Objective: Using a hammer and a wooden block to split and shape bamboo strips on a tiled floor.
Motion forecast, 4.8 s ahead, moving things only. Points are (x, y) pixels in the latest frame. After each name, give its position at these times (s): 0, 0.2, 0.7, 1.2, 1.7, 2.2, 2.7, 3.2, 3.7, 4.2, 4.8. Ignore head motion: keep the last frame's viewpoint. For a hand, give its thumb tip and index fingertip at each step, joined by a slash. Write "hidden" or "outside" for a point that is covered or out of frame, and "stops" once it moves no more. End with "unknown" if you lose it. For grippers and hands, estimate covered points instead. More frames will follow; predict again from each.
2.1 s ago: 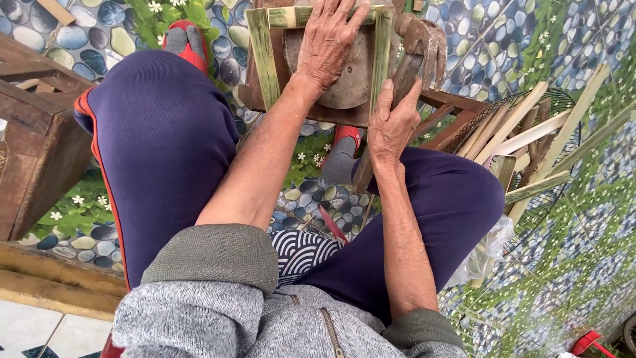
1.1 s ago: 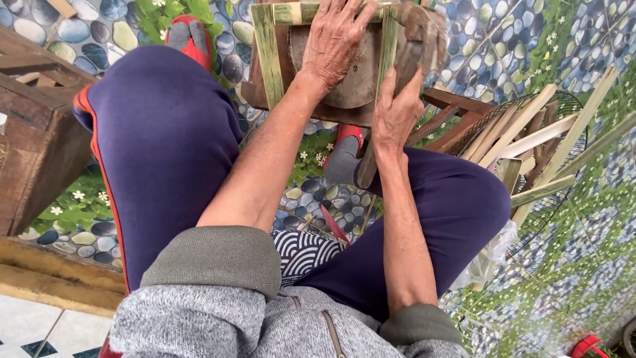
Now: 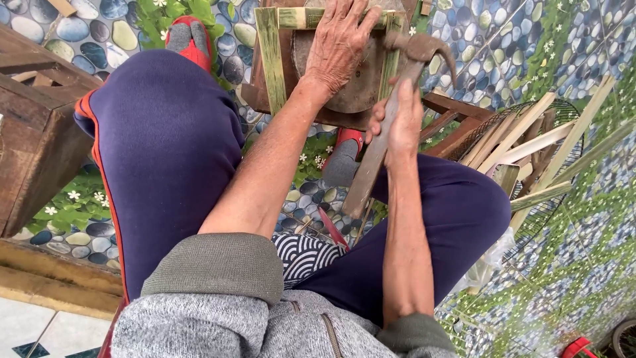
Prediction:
claw hammer with wooden handle: (394, 107) (395, 108) (405, 127) (402, 122) (385, 143) (376, 142) (368, 145) (368, 147) (375, 147) (591, 326) (433, 278)
U-shaped green bamboo frame: (328, 19) (326, 14) (325, 18) (326, 13) (328, 10) (329, 14) (329, 11) (283, 2) (266, 5) (306, 21) (352, 25)
left hand: (349, 27)/(376, 4) (348, 24)/outside (343, 37)/(373, 13) (346, 41)/(375, 16) (359, 45)/(374, 19) (363, 35)/(373, 20) (337, 122)/(338, 120) (344, 117)/(339, 112) (336, 136)/(323, 110) (341, 164)/(320, 122) (345, 177)/(343, 138)
right hand: (408, 79)/(388, 80) (409, 80)/(388, 83) (415, 107)/(424, 100) (393, 109)/(410, 108) (380, 121)/(393, 125) (369, 120)/(395, 126) (366, 118)/(377, 122) (364, 119)/(377, 124) (381, 122)/(392, 125) (634, 299)/(578, 237) (444, 240)/(461, 233)

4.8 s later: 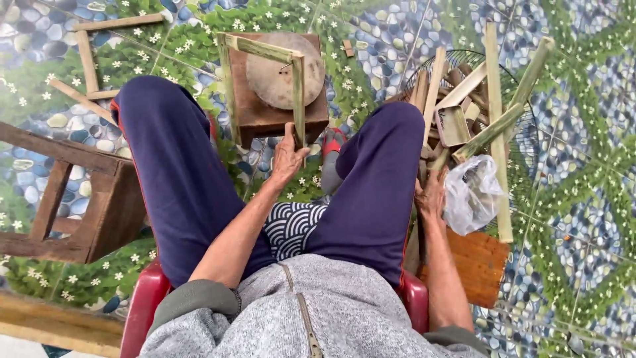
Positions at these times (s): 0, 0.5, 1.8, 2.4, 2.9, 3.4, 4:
claw hammer with wooden handle: (423, 214) (421, 191) stops
U-shaped green bamboo frame: (262, 49) (293, 21) (271, 36) (266, 44) (265, 45) (265, 47) (262, 51)
left hand: (308, 150)/(293, 122) (327, 133)/(318, 111) (309, 23)/(292, 31) (305, 25)/(290, 34) (302, 25)/(286, 39) (306, 30)/(289, 35) (303, 32)/(286, 38)
right hand: (415, 177)/(428, 167) (319, 75)/(332, 56) (330, 28)/(322, 39) (322, 28)/(319, 47) (317, 30)/(313, 50) (322, 30)/(319, 47) (317, 30)/(323, 50)

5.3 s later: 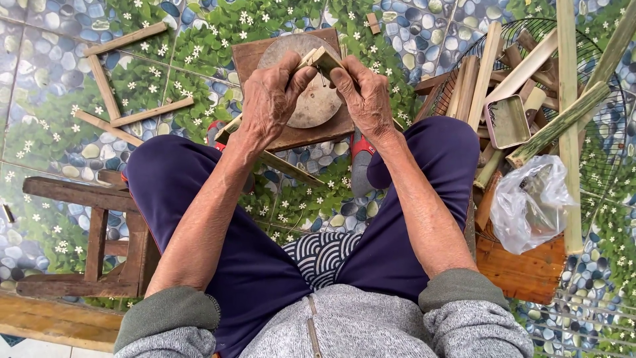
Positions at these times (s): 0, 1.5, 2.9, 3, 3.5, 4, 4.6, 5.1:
U-shaped green bamboo frame: (273, 89) (265, 91) (268, 92) (267, 91) (268, 82) (268, 85) (282, 73) (285, 70)
left hand: (312, 71)/(291, 81) (303, 78)/(298, 65) (307, 82)/(295, 69) (307, 81)/(296, 70) (309, 73)/(295, 68) (311, 71)/(303, 57) (315, 65)/(314, 53) (321, 66)/(316, 44)
right hand: (335, 72)/(341, 85) (329, 68)/(327, 89) (325, 74)/(321, 97) (326, 74)/(322, 97) (333, 75)/(330, 83) (328, 73)/(328, 70) (328, 70)/(326, 62) (333, 70)/(328, 57)

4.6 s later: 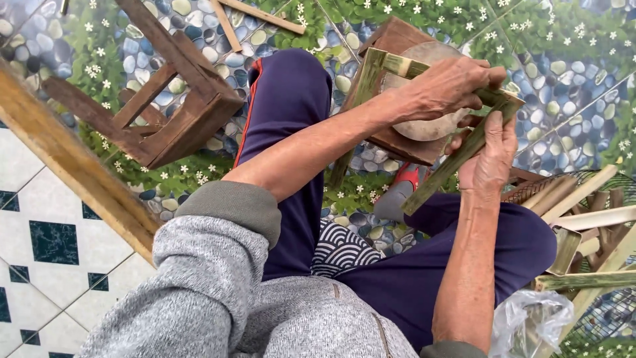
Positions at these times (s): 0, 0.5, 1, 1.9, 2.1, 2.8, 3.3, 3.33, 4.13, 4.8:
U-shaped green bamboo frame: (445, 82) (452, 82) (531, 72) (569, 68) (571, 82) (556, 73) (552, 67) (550, 68) (528, 144) (533, 146)
dark brown wooden stool: (164, 94) (164, 94) (164, 94) (180, 95) (202, 102) (287, 40) (263, 22) (261, 20) (309, 30) (300, 31)
right hand: (494, 112)/(492, 102) (500, 115)/(500, 100) (563, 116)/(571, 98) (591, 120)/(595, 103) (595, 122)/(588, 112) (584, 122)/(586, 110) (574, 116)/(576, 103) (574, 115)/(577, 101) (575, 126)/(593, 106) (578, 134)/(595, 114)

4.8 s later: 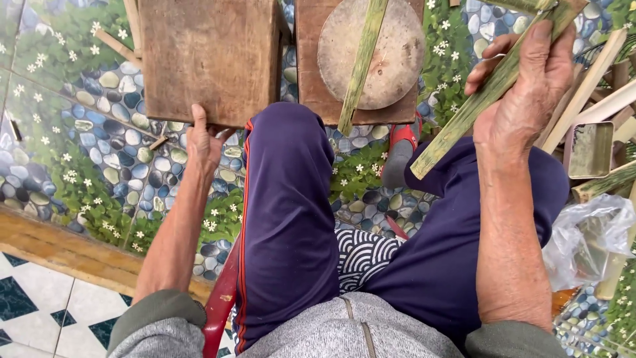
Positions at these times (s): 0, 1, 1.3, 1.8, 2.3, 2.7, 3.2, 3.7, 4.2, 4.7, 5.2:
U-shaped green bamboo frame: (497, 75) outside outside outside (403, 11) (373, 23) (320, 30) (321, 29) (320, 29) (306, 38) (303, 41)
dark brown wooden stool: (209, 58) (219, 72) (229, 81) (227, 76) (219, 84) stops
left hand: (197, 106)/(210, 110) (206, 122)/(213, 121) (213, 131)/(214, 131) (220, 140)/(215, 150) (199, 85)/(191, 66) (317, 6)/(317, 12) (387, 88)/(393, 62) (360, 89)/(358, 78) (349, 74)/(356, 24) (336, 66)/(346, 19) (345, 50)/(354, 23)
right hand: (542, 42)/(557, 4) (510, 30)/outside (495, 31)/(501, 5) (464, 21)/(462, 5) (459, 29)/(459, 21) (426, 29)/(421, 22) (379, 27)/(372, 26) (369, 38)/(378, 35) (379, 45)/(383, 55) (363, 52)/(378, 38) (531, 30)/(543, 28)

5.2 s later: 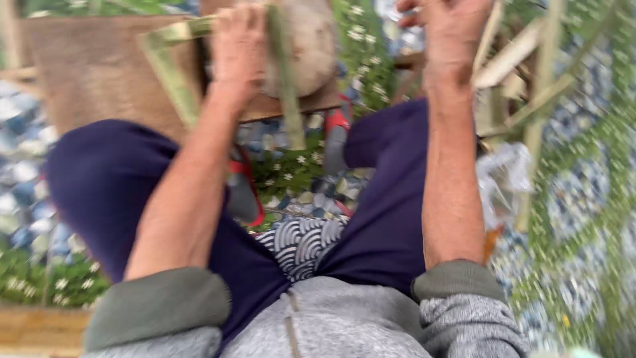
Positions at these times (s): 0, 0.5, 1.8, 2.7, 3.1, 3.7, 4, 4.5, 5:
claw hammer with wooden handle: hidden (444, 197) (314, 54) (307, 54) (307, 53) (306, 51) (304, 51) (317, 56) (307, 51)
U-shaped green bamboo frame: (207, 27) (207, 21) (204, 21) (290, 71) (287, 72) (283, 71) (276, 67) (204, 27) (211, 30)
left hand: (255, 33)/(258, 3) (230, 39)/(251, 8) (277, 44)/(246, 5) (280, 59)/(286, 35) (285, 48)/(271, 20) (279, 43)/(256, 3) (272, 42)/outside (226, 34)/outside (229, 42)/(240, 16)
right hand: outside (449, 153)/(463, 148) (296, 46)/(310, 14) (292, 42)/(300, 19) (291, 43)/(303, 15) (288, 41)/(299, 11) (290, 43)/(298, 38) (297, 40)/(324, 13) (286, 34)/(297, 5)

